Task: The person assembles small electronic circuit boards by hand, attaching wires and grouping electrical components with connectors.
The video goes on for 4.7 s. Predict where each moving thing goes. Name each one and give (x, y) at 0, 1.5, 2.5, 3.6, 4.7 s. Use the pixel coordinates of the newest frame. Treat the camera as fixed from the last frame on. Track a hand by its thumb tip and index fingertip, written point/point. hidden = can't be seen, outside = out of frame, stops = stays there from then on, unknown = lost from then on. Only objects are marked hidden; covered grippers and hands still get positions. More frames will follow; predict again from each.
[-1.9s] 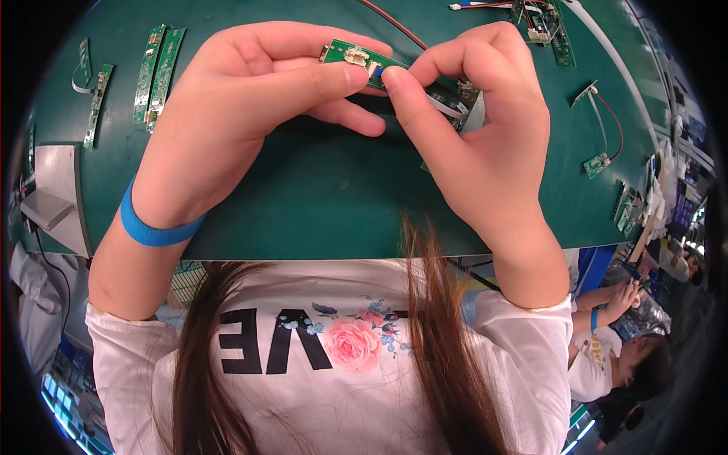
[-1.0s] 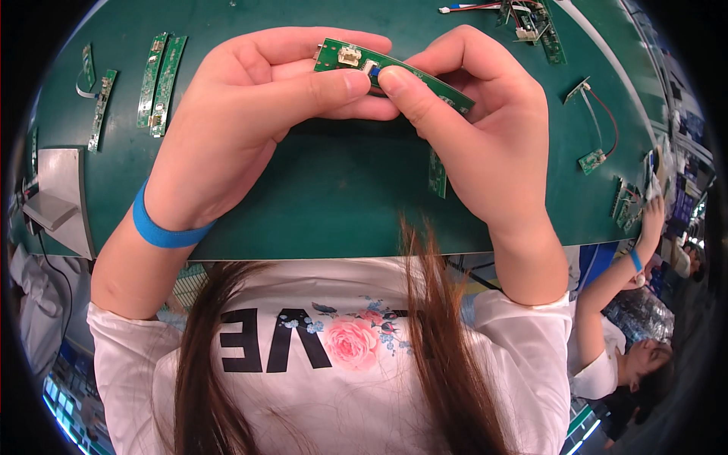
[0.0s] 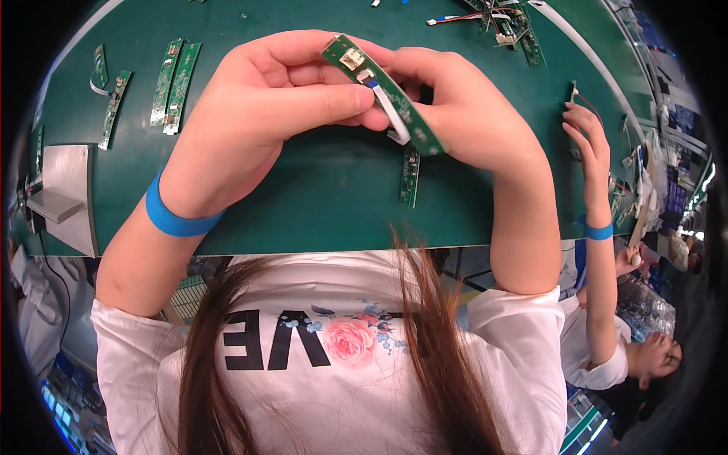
narrow green circuit board with white sockets: (387, 91) (330, 51) (368, 80) (571, 107) (583, 107)
green circuit board with ribbon cable and red wire: (409, 175) (404, 137) (406, 156) (583, 170) (590, 169)
narrow green circuit board with white sockets: (182, 88) (182, 88) (182, 88) (176, 85) (387, 111)
left hand: (357, 95)/(385, 58) (340, 62)/(352, 37) (335, 90)/(371, 47) (168, 124)/(158, 104) (331, 163)/(344, 133)
right hand: (372, 109)/(373, 92) (401, 53)/(385, 48) (383, 95)/(394, 92) (600, 100)/(616, 97) (375, 82)/(369, 97)

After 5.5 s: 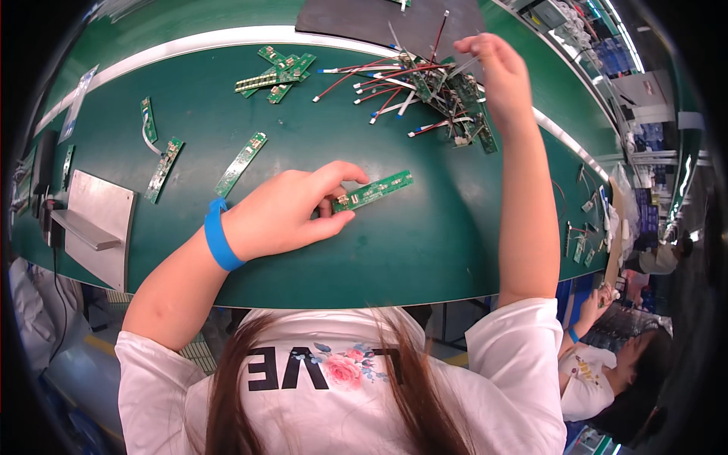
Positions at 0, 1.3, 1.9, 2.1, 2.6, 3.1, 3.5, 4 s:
green circuit board with ribbon cable and red wire: (461, 85) (393, 198) (407, 206) stops
left hand: (341, 219)/(357, 182) (348, 216)/(361, 191) (346, 192)/(356, 180) (346, 193)/(356, 185) unknown
right hand: (479, 36)/(464, 43) (393, 194)/(399, 150) (394, 188)/(408, 153) (389, 190)/(410, 160) (385, 191)/(404, 162) (384, 192)/(406, 161) (382, 200)/(396, 162) (379, 199)/(401, 167)

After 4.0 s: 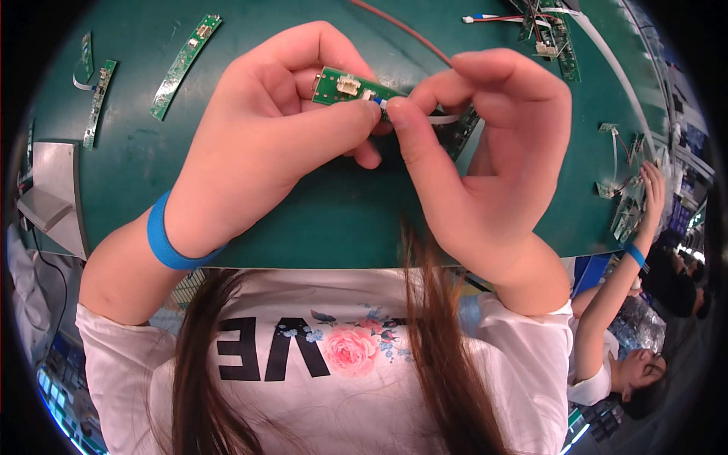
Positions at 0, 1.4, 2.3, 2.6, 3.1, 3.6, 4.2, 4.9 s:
narrow green circuit board with white sockets: (378, 97) (325, 32) (339, 46) (353, 49) (374, 69) (595, 99) (607, 101) (607, 101)
narrow green circuit board with white sockets: (184, 65) (184, 65) (184, 65) (184, 65) (184, 65) (208, 44) (409, 106) (380, 166)
green circuit board with ribbon cable and red wire: (461, 133) (427, 100) hidden hidden hidden (585, 172) (606, 184) (606, 184)
left hand: (373, 109)/(372, 93) (329, 29)/(314, 19) (328, 74)/(360, 9) (316, 82)/(356, 26) (353, 113)/(378, 51) (211, 51)/(207, 25) (357, 65)/outside (333, 198)/(335, 176)
right hand: (410, 110)/(463, 58) outside (377, 59)/(393, 57) (390, 63)/(403, 59) (391, 92)/(386, 88) (623, 110)/(630, 114) (440, 98)/(427, 159) (502, 124)/(506, 109)

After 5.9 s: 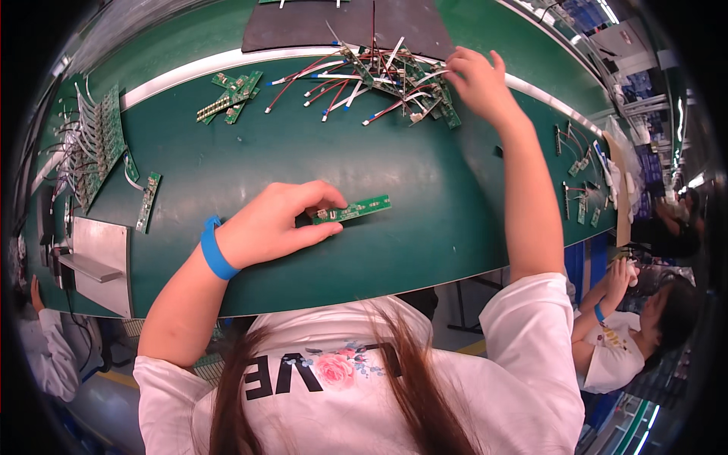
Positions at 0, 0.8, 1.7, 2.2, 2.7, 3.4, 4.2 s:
narrow green circuit board with white sockets: (350, 210) (344, 203) (320, 176) (324, 187) (313, 170) (326, 185) (329, 202)
green circuit board with ribbon cable: hidden (428, 98) (406, 168) (371, 192) (392, 159) (399, 218) (382, 203)
green circuit board with ribbon cable and red wire: hidden hidden (383, 149) (378, 151) (386, 133) (382, 138) (382, 138)
left hand: (335, 228)/(340, 204) (327, 222)/(332, 199) (315, 203)/(314, 178) (310, 198)/(312, 176) (295, 182)/(299, 162) (309, 193)/(314, 176) (318, 212)/(326, 192)
right hand: (452, 74)/(448, 63) (406, 70)/(405, 60) (389, 118)/(378, 108) (361, 176)/(362, 171) (419, 120)/(414, 119) (417, 201)/(422, 208) (350, 200)/(353, 199)

